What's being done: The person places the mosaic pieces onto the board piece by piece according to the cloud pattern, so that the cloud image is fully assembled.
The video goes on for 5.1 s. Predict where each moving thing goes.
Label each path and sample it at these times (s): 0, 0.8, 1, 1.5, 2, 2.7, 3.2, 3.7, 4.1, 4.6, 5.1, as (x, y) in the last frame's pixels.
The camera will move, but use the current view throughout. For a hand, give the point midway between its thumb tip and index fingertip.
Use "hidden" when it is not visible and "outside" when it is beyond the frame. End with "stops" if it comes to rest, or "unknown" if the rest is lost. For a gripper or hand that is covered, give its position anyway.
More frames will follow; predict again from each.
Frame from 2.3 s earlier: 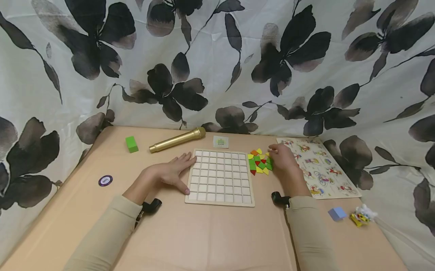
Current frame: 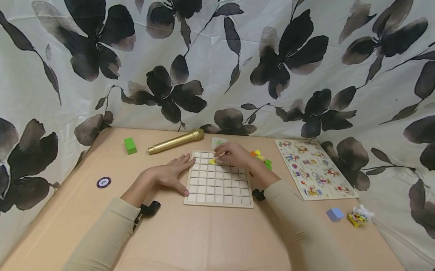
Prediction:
orange square mosaic piece: (253, 154) hidden hidden hidden (242, 139) (220, 158) (220, 161) stops
right hand: (215, 158) (252, 149) (251, 152) (252, 150) (242, 139) (219, 158) (219, 162) (226, 150) (249, 141) (257, 149) (256, 151)

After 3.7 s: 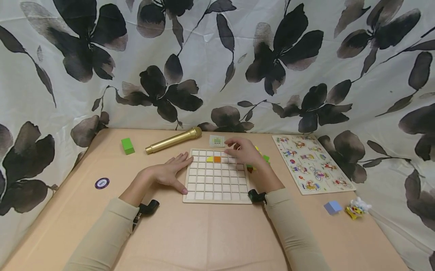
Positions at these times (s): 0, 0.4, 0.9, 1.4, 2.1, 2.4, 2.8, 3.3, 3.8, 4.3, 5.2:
yellow triangle mosaic piece: (257, 148) (256, 147) (256, 147) (255, 148) (244, 140) (229, 149) (224, 158) stops
right hand: (223, 148) (246, 138) (254, 146) (253, 148) (243, 140) (227, 150) (221, 160) (220, 161) (221, 160) (243, 146) (257, 153)

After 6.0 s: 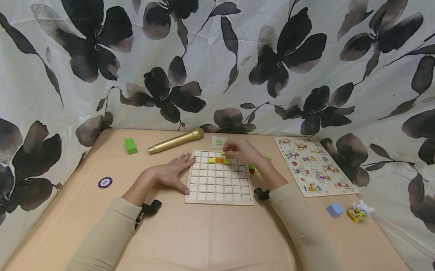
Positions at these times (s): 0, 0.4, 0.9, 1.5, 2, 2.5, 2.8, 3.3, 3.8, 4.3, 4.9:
yellow triangle mosaic piece: (223, 154) (206, 164) (204, 166) stops
green square mosaic piece: (255, 158) (255, 158) (255, 158) (255, 158) (255, 158) (255, 158) (255, 158) (256, 158) (247, 149) (220, 150) (211, 163)
right hand: (222, 154) (204, 164) (203, 168) (201, 168) (225, 149) (248, 148) (253, 153) (254, 157) (246, 147) (220, 151) (210, 166)

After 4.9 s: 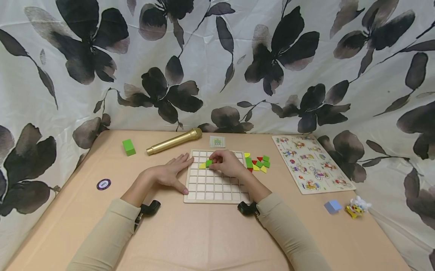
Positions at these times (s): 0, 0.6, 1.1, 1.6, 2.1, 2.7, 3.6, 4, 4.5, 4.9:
green square mosaic piece: (249, 160) (249, 160) (249, 160) (249, 160) (249, 160) (248, 159) (219, 154) (217, 161) (217, 165) (218, 166)
right hand: (208, 165) (209, 167) (218, 153) (245, 150) (248, 159) (246, 159) (219, 154) (217, 162) stops

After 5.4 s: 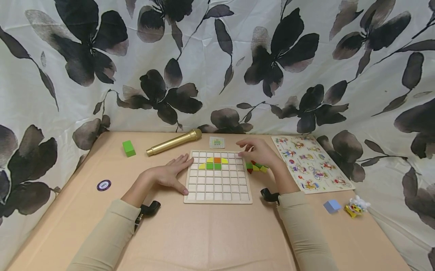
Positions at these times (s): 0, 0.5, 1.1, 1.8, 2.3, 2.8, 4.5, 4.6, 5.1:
green square mosaic piece: hidden hidden (264, 158) (251, 148) (228, 162) (225, 166) stops
yellow triangle mosaic piece: (247, 155) (247, 155) (247, 155) (247, 155) hidden hidden (243, 154) (241, 156) (233, 162)
right hand: (236, 150) (259, 153) (262, 158) (251, 148) (228, 163) (225, 168) (242, 154) (240, 155) (231, 162)

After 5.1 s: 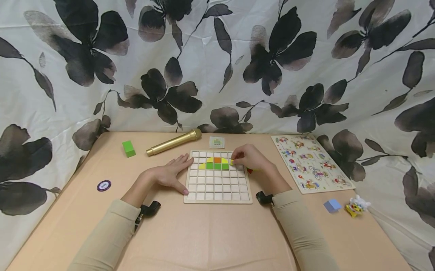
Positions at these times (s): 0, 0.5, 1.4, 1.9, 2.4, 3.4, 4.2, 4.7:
yellow triangle mosaic piece: (263, 169) (263, 169) (263, 169) (263, 169) (263, 169) (258, 168) (224, 162) (202, 170)
right hand: (231, 162) (229, 169) (241, 156) (262, 167) (263, 170) (259, 170) (222, 163) (201, 173)

